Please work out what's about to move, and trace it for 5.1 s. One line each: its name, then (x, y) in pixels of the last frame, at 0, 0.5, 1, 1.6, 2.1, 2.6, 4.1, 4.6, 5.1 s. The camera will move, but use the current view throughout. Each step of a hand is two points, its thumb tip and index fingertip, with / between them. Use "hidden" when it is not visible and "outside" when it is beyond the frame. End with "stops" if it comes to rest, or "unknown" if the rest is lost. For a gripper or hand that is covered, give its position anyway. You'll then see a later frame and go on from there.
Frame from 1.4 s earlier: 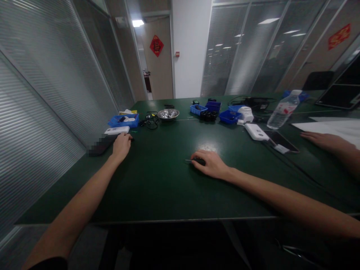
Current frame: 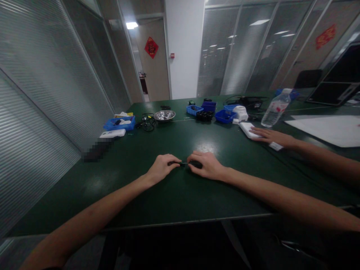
small black and green component: (176, 164) (177, 162) (179, 163) (181, 168) (168, 157) (169, 161) (124, 141) stops
left hand: (179, 166)/(182, 163) (181, 167)/(185, 161) (182, 166)/(187, 161) (181, 171)/(188, 169) (173, 160)/(175, 158) (172, 164)/(175, 161) (127, 142)/(127, 141) stops
right hand: (190, 167)/(188, 164) (190, 164)/(187, 161) (193, 159)/(192, 158) stops

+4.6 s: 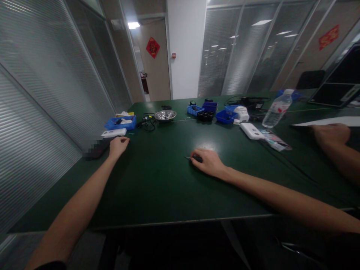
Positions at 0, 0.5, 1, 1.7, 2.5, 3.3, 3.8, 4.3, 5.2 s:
small black and green component: (125, 141) (126, 142) (126, 142) (127, 142) (175, 159) (176, 162) (178, 163) (181, 165) (127, 141)
left hand: (129, 141)/(129, 140) (129, 141)/(129, 140) (127, 142)/(130, 141) (130, 143)/(132, 143) (179, 161)/(180, 157) (180, 164)/(183, 163) (183, 168)/(186, 162) (184, 170)/(185, 166) (131, 142)/(133, 140)

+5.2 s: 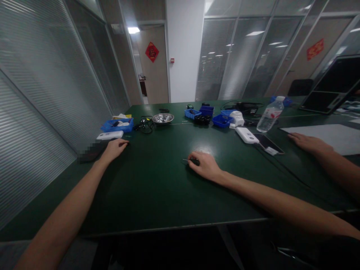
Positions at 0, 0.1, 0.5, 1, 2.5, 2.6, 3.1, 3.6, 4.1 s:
small black and green component: (124, 144) (124, 145) (125, 144) (125, 143) (175, 164) stops
left hand: (128, 145)/(130, 143) (128, 144)/(131, 143) (127, 145)/(131, 144) (127, 144)/(130, 141) (178, 166)/(183, 157) (178, 167)/(182, 159) (177, 166)/(181, 164) stops

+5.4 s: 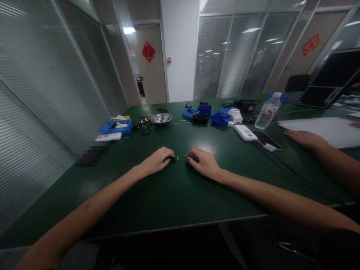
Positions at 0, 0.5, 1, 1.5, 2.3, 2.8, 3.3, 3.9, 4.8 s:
small black-handled screwdriver: (193, 157) (193, 157) (193, 157) (193, 157) (193, 158) (193, 158) (192, 159) (192, 162) (190, 167)
small black and green component: (171, 159) (177, 157) (148, 151) (117, 148) (117, 149) (116, 149) (165, 156) (175, 161) (175, 164)
left hand: (171, 161)/(176, 160) (176, 160)/(182, 159) (149, 154)/(153, 149) (118, 150)/(122, 147) (119, 149)/(122, 148) (121, 149)/(121, 147) (169, 158)/(171, 154) (178, 163)/(179, 159) (178, 165)/(181, 163)
right hand: (190, 159)/(189, 157) (190, 157)/(189, 156) (190, 158)/(189, 157) (189, 159)/(188, 158) (189, 159)/(188, 158) (189, 159)/(188, 158) (189, 160)/(188, 159) (188, 164)/(187, 162) (186, 169)/(183, 165)

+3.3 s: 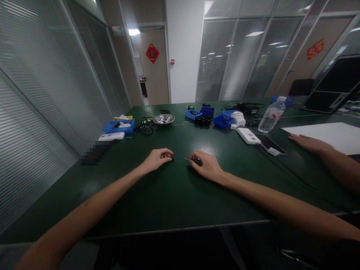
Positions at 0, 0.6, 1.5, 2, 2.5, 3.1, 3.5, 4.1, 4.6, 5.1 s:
small black-handled screwdriver: (195, 160) (195, 164) (193, 169) (194, 167) (193, 167) (199, 157) stops
small black and green component: (168, 157) (178, 163) (178, 166) (178, 165) (179, 164) (177, 167) (179, 156) (139, 148) (124, 146) (127, 147)
left hand: (172, 160)/(174, 155) (181, 164)/(182, 161) (181, 166)/(183, 165) (182, 168)/(186, 166) (182, 166)/(186, 164) (178, 169)/(180, 164) (181, 160)/(182, 158) (140, 151)/(142, 148) (126, 149)/(128, 145) (128, 148)/(132, 145)
right hand: (191, 162)/(191, 161) (191, 165)/(190, 164) (189, 170)/(186, 167) (189, 167)/(186, 166) (189, 170)/(185, 167) (193, 156)/(192, 157) stops

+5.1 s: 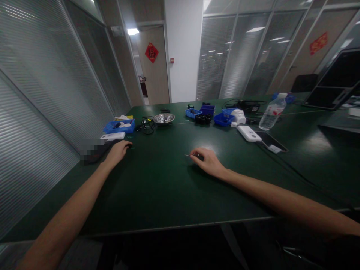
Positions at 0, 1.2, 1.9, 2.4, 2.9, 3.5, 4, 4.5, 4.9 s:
small black-handled screwdriver: (197, 156) (197, 157) (196, 157) (196, 157) (196, 157) (196, 158) (196, 161) (195, 162) (194, 166)
small black and green component: (128, 146) (128, 147) (125, 146) (125, 146) (125, 145) (179, 160) stops
left hand: (128, 147)/(133, 145) (130, 149)/(132, 146) (126, 147)/(129, 146) (125, 147)/(128, 145) (125, 147)/(127, 145) (182, 164)/(184, 160) (182, 165)/(185, 160) (181, 164)/(184, 162) (182, 165)/(185, 163)
right hand: (192, 157)/(191, 157) (191, 157)/(190, 158) (191, 158)/(190, 158) (191, 158)/(190, 159) (191, 159)/(190, 159) (191, 159)/(191, 159) (193, 163)/(192, 161) (192, 164)/(190, 163) (190, 168)/(187, 165)

